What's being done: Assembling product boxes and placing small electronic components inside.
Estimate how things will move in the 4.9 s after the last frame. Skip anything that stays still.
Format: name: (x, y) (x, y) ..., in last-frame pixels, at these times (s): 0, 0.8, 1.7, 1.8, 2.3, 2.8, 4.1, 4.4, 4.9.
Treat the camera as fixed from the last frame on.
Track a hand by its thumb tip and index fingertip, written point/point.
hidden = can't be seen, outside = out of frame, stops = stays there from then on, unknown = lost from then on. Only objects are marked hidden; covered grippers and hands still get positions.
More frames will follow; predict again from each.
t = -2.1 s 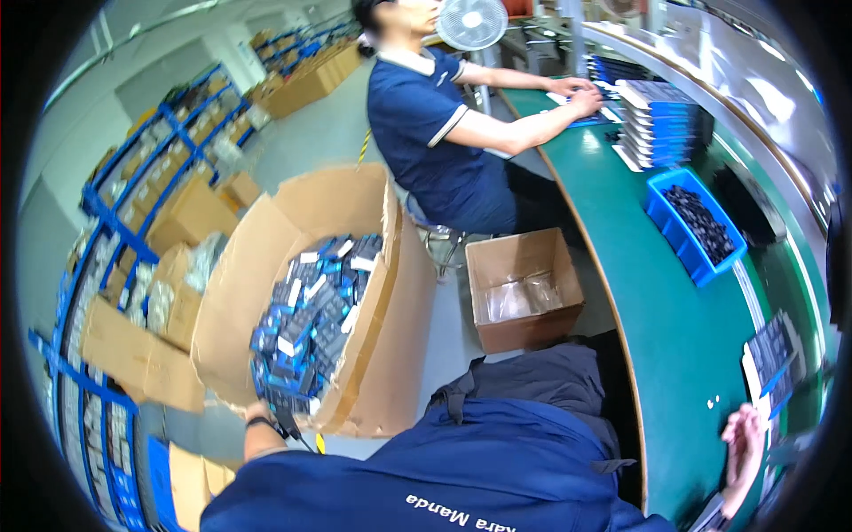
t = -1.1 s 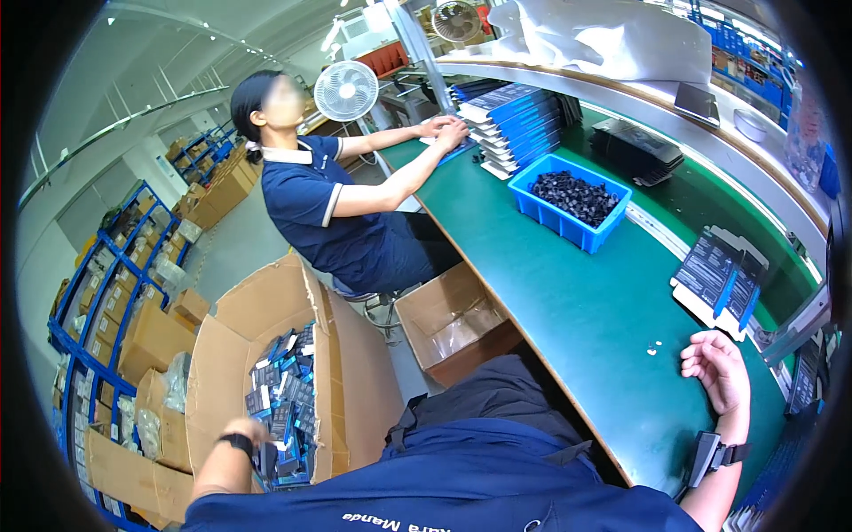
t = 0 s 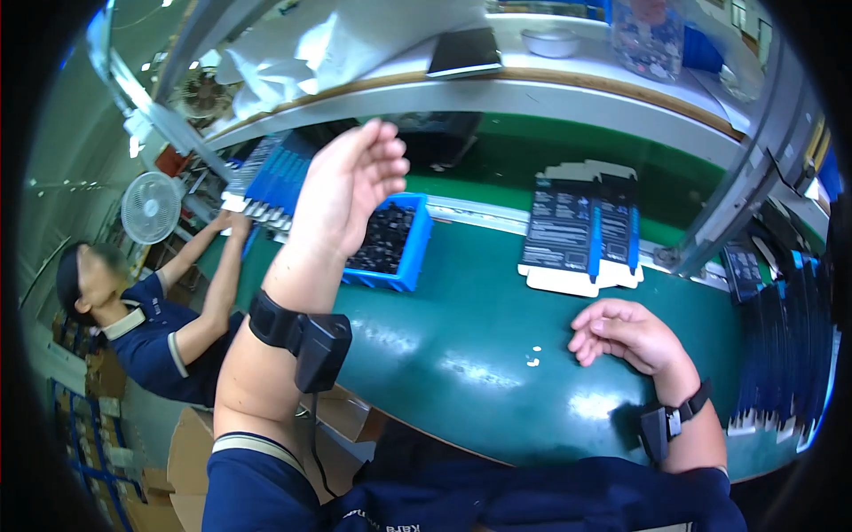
black and blue product box: (560, 233) (560, 233) (560, 233) (560, 233) (560, 233) (566, 222) (560, 295) (559, 277) (560, 268)
left hand: (367, 125)/(386, 133) (505, 258)/(508, 277) (498, 251)/(501, 268) (509, 254)/(510, 270) (553, 273)/(553, 274) (570, 281)/(572, 229) (507, 210)/(526, 210) (502, 211)/(516, 211) (508, 235)/(519, 213)
right hand: (597, 322)/(580, 327) (606, 303)/(581, 310) (580, 303)/(567, 314) (582, 305)/(570, 314) (612, 321)/(594, 324) (622, 312)/(605, 316) (597, 339)/(582, 327) (590, 282)/(597, 265) (385, 244)/(390, 229)

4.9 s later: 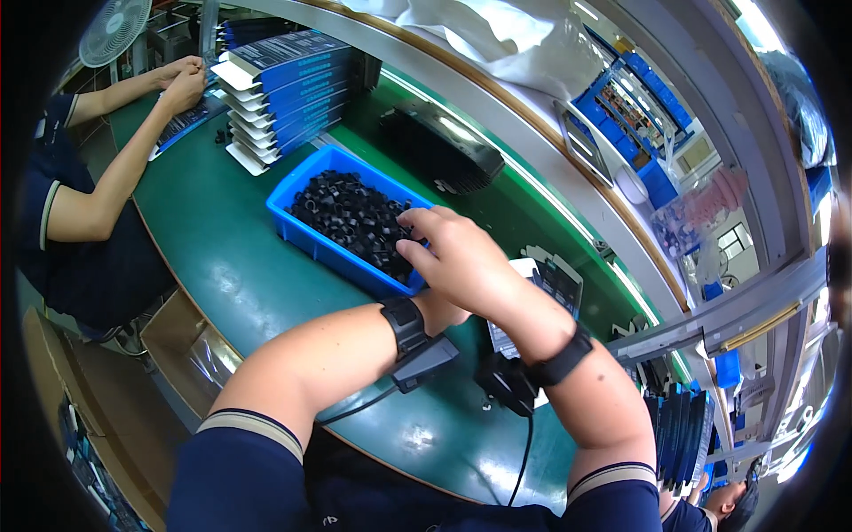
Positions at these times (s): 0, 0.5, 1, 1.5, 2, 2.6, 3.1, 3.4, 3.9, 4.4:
black and blue product box: (514, 332) (526, 304) (510, 335) (471, 322) (487, 385) (495, 420) (500, 427) (501, 439) (496, 445) (482, 436)
small black plastic component: hidden (410, 207) (574, 296) (562, 333) (577, 338) (540, 374) (536, 376) (527, 380) hidden hidden
left hand: (490, 289)/(497, 271) (499, 281)/(512, 264) (489, 263)/(501, 271) (467, 246)/(477, 256) (496, 292)/(499, 296) (514, 349)/(514, 353) (515, 361)/(516, 364) (517, 375)/(517, 376) (515, 381)/(514, 380) (495, 359)/(503, 359)
right hand: (406, 250)/(411, 234) (413, 215)/(420, 206) (586, 298)/(577, 285) (570, 340)/(562, 331) (583, 347)/(576, 337) (548, 379)/(548, 376) (541, 378)/(541, 380) (535, 381)/(534, 383) (523, 387)/(527, 389) (513, 377)/(527, 355)

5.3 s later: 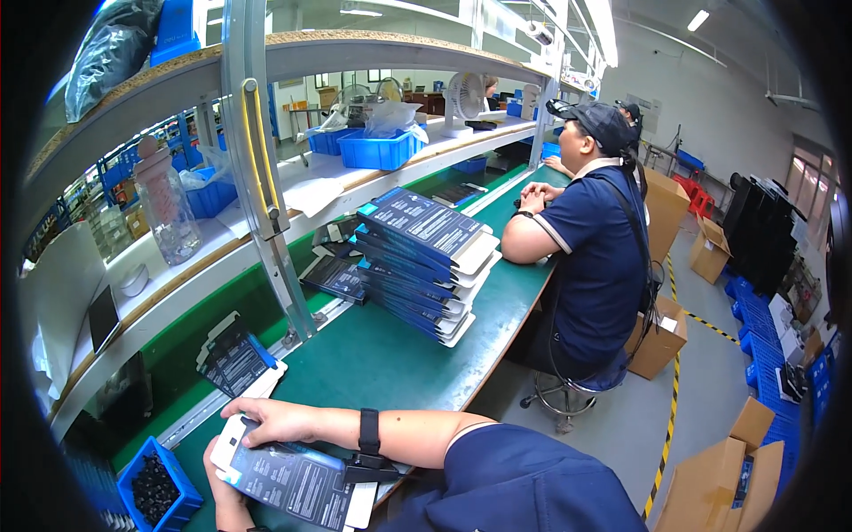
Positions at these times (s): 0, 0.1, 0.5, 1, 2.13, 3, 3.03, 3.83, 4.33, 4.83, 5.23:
black and blue product box: (293, 479) (291, 477) (250, 441) (247, 428) (266, 449) (273, 462) (272, 464) (281, 473) (302, 485) (263, 372) (241, 403)
left hand: (226, 440)/(234, 433) (229, 439)/(234, 431) (191, 445)/(254, 421) (236, 455)/(277, 430) (198, 432)/(197, 417) (208, 439)/(213, 430) (207, 439)/(214, 432) (226, 441)/(220, 428) (250, 442)/(251, 436) (184, 428)/(194, 414) (268, 451)/(205, 405)
right hand: (249, 446)/(223, 418) (249, 444)/(221, 416) (237, 388)/(227, 355) (256, 377)/(259, 358) (252, 414)/(253, 421) (251, 430)/(239, 396) (252, 432)/(240, 402) (257, 422)/(242, 398) (253, 422)/(251, 428) (271, 329)/(261, 326) (255, 345)/(246, 326)

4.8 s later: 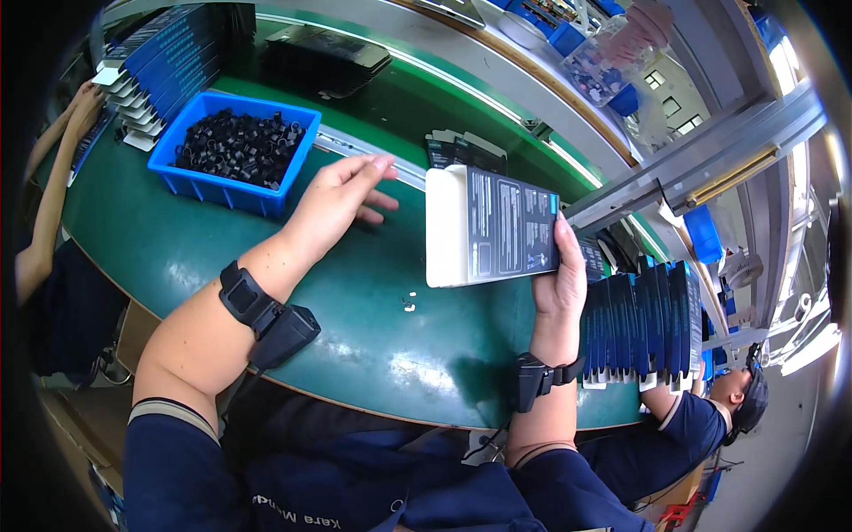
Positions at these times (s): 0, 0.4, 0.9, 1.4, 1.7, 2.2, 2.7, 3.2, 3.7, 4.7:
black and blue product box: (495, 226) (477, 229) (471, 238) (461, 225) (464, 219) (469, 225) (473, 240) (469, 240) (471, 235) (460, 283)
left hand: (381, 160)/(395, 163) (430, 283)/(456, 189) (403, 273)/(455, 205) (376, 245)/(432, 186) (378, 243)/(428, 177) (383, 253)/(436, 183) (389, 259)/(448, 198) (387, 268)/(447, 207) (391, 268)/(441, 198) (362, 307)/(436, 240)
right hand: (557, 223)/(544, 205) (556, 223)/(558, 199) (541, 227)/(530, 212) (531, 216)/(527, 187) (491, 243)/(552, 189) (523, 239)/(570, 213) (538, 252)/(510, 240) (521, 260)/(510, 266) (503, 286)/(536, 256) (526, 298)/(537, 265)

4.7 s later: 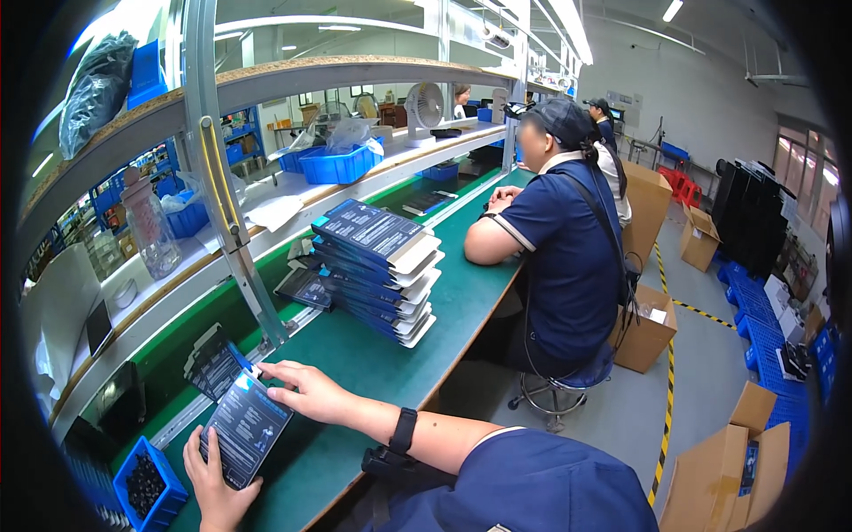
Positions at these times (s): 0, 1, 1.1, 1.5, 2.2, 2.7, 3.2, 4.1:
black and blue product box: (245, 430) (243, 420) (235, 417) (240, 423) (216, 445) outside hidden hidden
left hand: (252, 489)/(209, 431) (265, 479)/(210, 424) (259, 474)/(201, 422) (263, 476)/(205, 426) (244, 514)/(184, 460) outside unknown
right hand: (270, 393)/(257, 371) (281, 390)/(275, 356) (283, 391)/(277, 360) (284, 400)/(281, 385) (268, 371)/(268, 388) (341, 327)/(334, 342) (343, 328)/(333, 339) (330, 357)/(325, 366)

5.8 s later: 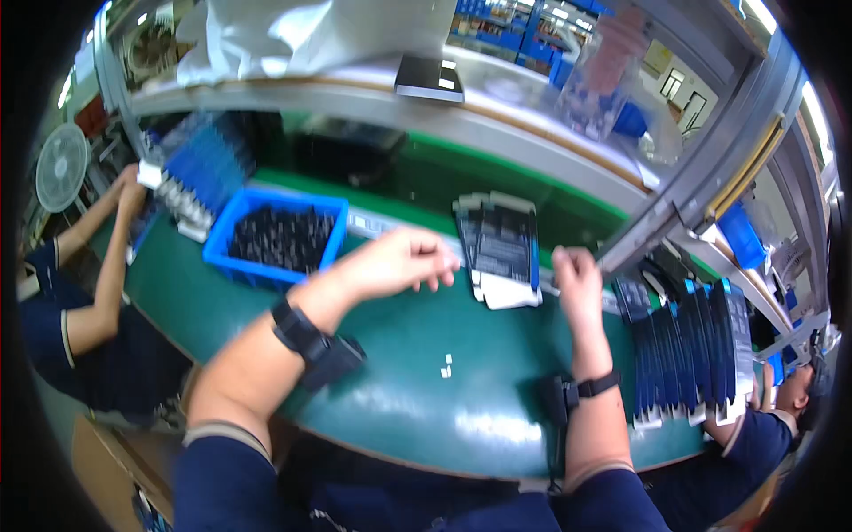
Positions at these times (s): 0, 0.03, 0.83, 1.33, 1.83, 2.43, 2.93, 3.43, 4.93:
black and blue product box: (509, 249) (509, 249) (509, 239) (443, 288) (470, 330) (467, 328) (443, 299) (448, 354) (428, 374)
small black plastic component: hidden hidden hidden hidden hidden (308, 211) (439, 215) (480, 281) (468, 289)
left hand: (451, 270)/(455, 276) (447, 266)/(451, 273) (424, 243)/(441, 255) (420, 238)/(430, 237) (432, 231)/(438, 221) (443, 233)/(449, 231) (418, 232)/(436, 231) (447, 276)/(463, 276) (431, 290)/(449, 292)
right hand: (552, 257)/(558, 257) (544, 264)/(555, 262) (556, 264)/(552, 263) (437, 274)/(443, 231) (315, 236)/(313, 224) (314, 214)/(307, 200) (444, 208)/(442, 209) (484, 281)/(488, 277) (459, 299)/(467, 272)

